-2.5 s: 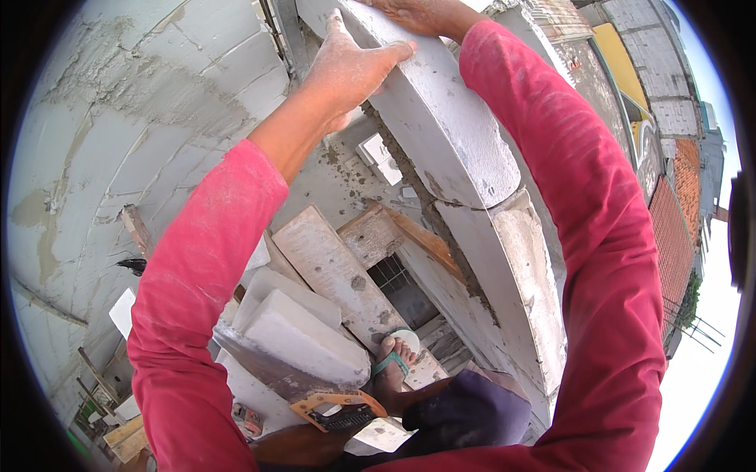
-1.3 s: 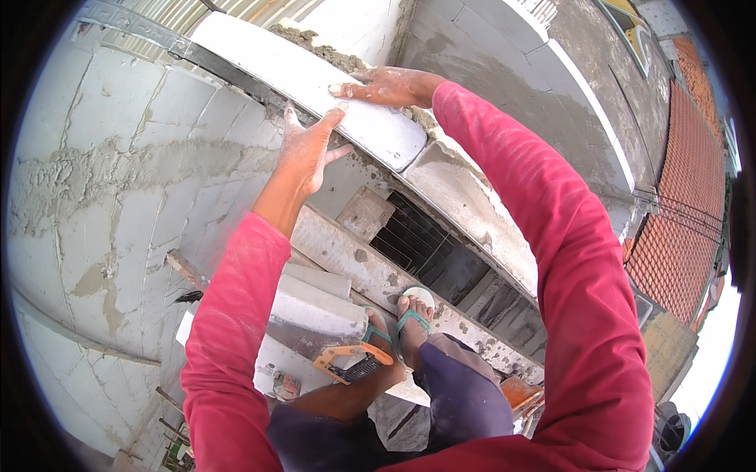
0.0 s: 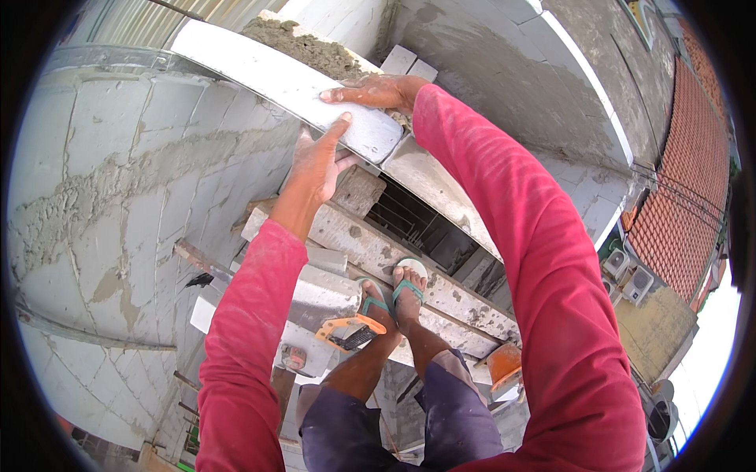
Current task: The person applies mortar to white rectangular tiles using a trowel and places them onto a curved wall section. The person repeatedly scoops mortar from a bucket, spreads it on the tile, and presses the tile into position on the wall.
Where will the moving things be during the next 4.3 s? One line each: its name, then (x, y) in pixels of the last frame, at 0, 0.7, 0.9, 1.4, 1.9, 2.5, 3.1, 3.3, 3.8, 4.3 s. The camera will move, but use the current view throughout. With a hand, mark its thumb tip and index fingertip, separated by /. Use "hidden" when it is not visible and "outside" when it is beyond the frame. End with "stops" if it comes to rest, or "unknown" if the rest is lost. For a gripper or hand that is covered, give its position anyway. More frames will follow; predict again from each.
left hand: (352, 117)/(322, 117) (354, 117)/(322, 118) (351, 116)/(324, 119) (332, 147)/(306, 153) (298, 325)/(289, 306) (338, 446)/(329, 429) (331, 460)/(322, 437) (405, 342)/(409, 322) (531, 306)/(527, 299) (536, 311)/(538, 308)
right hand: (322, 98)/(331, 97) (326, 104)/(348, 103) (327, 106)/(345, 90) (339, 109)/(356, 77) (521, 167)/(523, 148) (442, 437)/(452, 417) (450, 464)/(453, 447) (433, 470)/(451, 446) (437, 465)/(455, 445) (446, 464)/(464, 444)

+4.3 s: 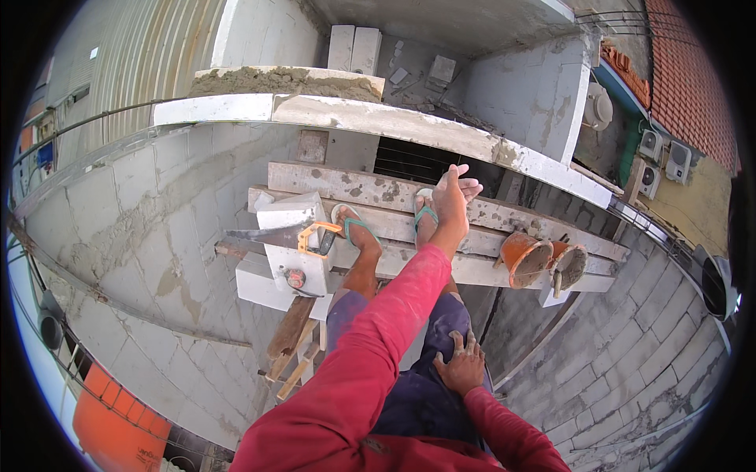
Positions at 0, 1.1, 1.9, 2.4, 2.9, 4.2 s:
trowel: (558, 278) (558, 278) (558, 278) (558, 278) (558, 278) (569, 297)
left hand: (450, 167)/(463, 166) (309, 339)/(308, 327) (363, 388)/(365, 370) (358, 380)/(355, 367) (378, 347)/(366, 328) (528, 262)/(521, 251)
right hand: (439, 356)/(457, 332) (492, 303)/(495, 274) (432, 334)/(444, 315) (456, 340)/(466, 328) (519, 321)/(520, 318) (553, 318)/(549, 319)

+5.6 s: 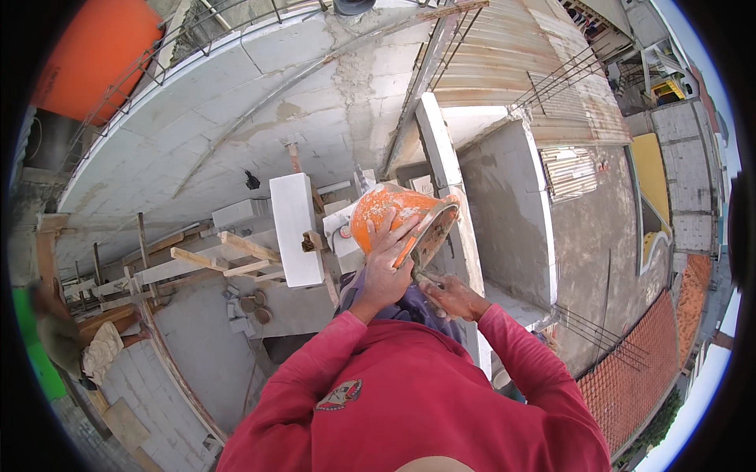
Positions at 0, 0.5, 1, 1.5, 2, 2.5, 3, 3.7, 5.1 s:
orange mortar bucket: (404, 227) (415, 253) (444, 280) (396, 268) (417, 296) (380, 258) (352, 280) (311, 206) (335, 182)
trowel: (423, 271) (431, 238) (440, 283) (410, 288) (430, 259) (394, 270) (374, 249) (374, 189) (431, 135)
left hand: (402, 257)/(417, 225) (369, 272)/(361, 237) (405, 303)/(417, 264) (354, 300)/(333, 268) (389, 314)/(390, 277) (335, 295)/(323, 271) (332, 303)/(307, 269) (300, 232)/(286, 200) (316, 202)/(307, 198)
right hand: (424, 289)/(421, 282) (446, 278)/(441, 245) (435, 300)/(430, 289) (433, 305)/(421, 280) (431, 283)/(428, 255) (425, 307)/(424, 280) (419, 286)/(409, 260) (413, 220)/(409, 194) (427, 145)/(432, 147)

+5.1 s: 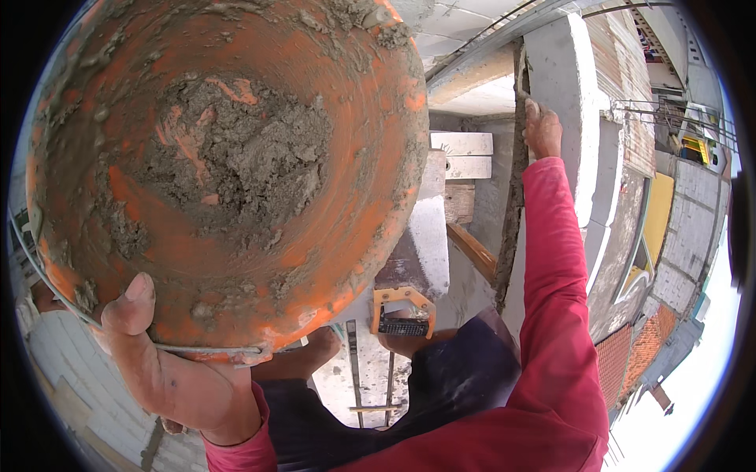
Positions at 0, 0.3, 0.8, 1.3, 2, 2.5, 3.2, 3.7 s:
orange mortar bucket: (230, 165) (254, 135) (315, 83) (216, 115) (232, 126) (228, 132) (230, 140) (206, 127)
trowel: (524, 83) (533, 87) (381, 139) (495, 90) (503, 70) (526, 81) (485, 44) (288, 165)
left hand: (126, 294)/(112, 243) (206, 165)/(177, 115) (253, 133)/(216, 59) (161, 150)/(145, 124) (144, 157)/(146, 137) (145, 152)/(144, 133) (182, 145)/(166, 123) (180, 151)/(142, 105)
right hand: (527, 101)/(530, 108) (544, 154)/(556, 136) (461, 177)/(458, 130) (513, 138)/(523, 128) (505, 90)/(514, 93) (524, 107)/(536, 106) (538, 106)/(547, 78) (358, 188)/(372, 153)

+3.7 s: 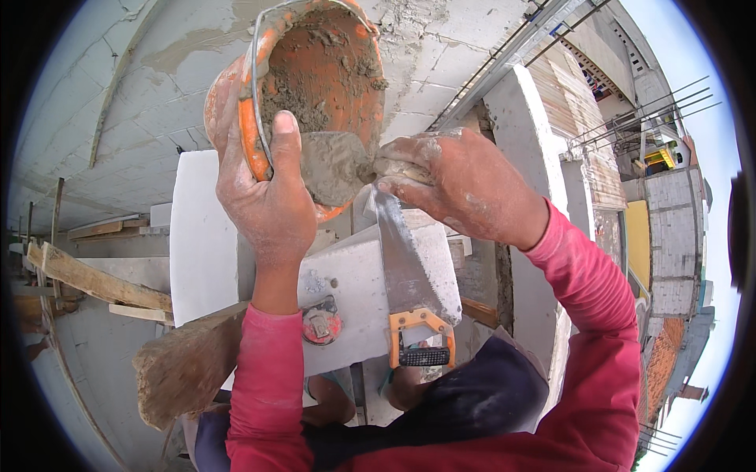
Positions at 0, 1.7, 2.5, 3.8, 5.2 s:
orange mortar bucket: (301, 109) (284, 142) (304, 148) (270, 130) (275, 138)
trowel: (340, 168) (499, 152) (462, 108) (460, 173) (499, 182)
left hand: (282, 114)/(248, 81) (217, 126)/(213, 119) (267, 105)/(241, 82) (197, 120)/(195, 123) (198, 127)/(196, 125)
right hand: (398, 180)/(402, 161) (502, 178)/(511, 173) (511, 137)/(513, 116) (488, 193)/(483, 201) (502, 203)/(502, 206)

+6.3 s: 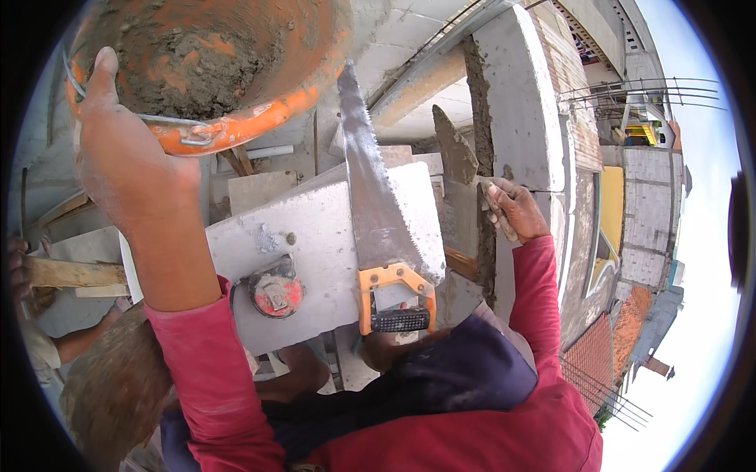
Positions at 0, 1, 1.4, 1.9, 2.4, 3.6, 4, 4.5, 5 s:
orange mortar bucket: (210, 57) outside (201, 33) (222, 50) (225, 53) (223, 69) (235, 72) (229, 74) (221, 76)
trowel: (459, 153) (296, 78) (467, 64) (464, 58) (467, 61) (458, 170) (468, 197) (479, 232) (491, 186)
left hand: (109, 56)/(113, 56) (212, 8)/outside (118, 43)/(120, 47) (121, 50)/(124, 51) (122, 48)/(123, 42) (99, 55)/(97, 51) (105, 54)/(113, 45) (100, 49)/(106, 40) (87, 60)/(87, 58)
right hand: (491, 183)/(487, 181) (379, 117)/(377, 84) (500, 111)/(508, 100) (475, 74)/(482, 79) (470, 77)/(477, 84) (458, 198)/(468, 195) (458, 224)/(470, 223) (474, 268)/(489, 261) (491, 209)/(495, 209)

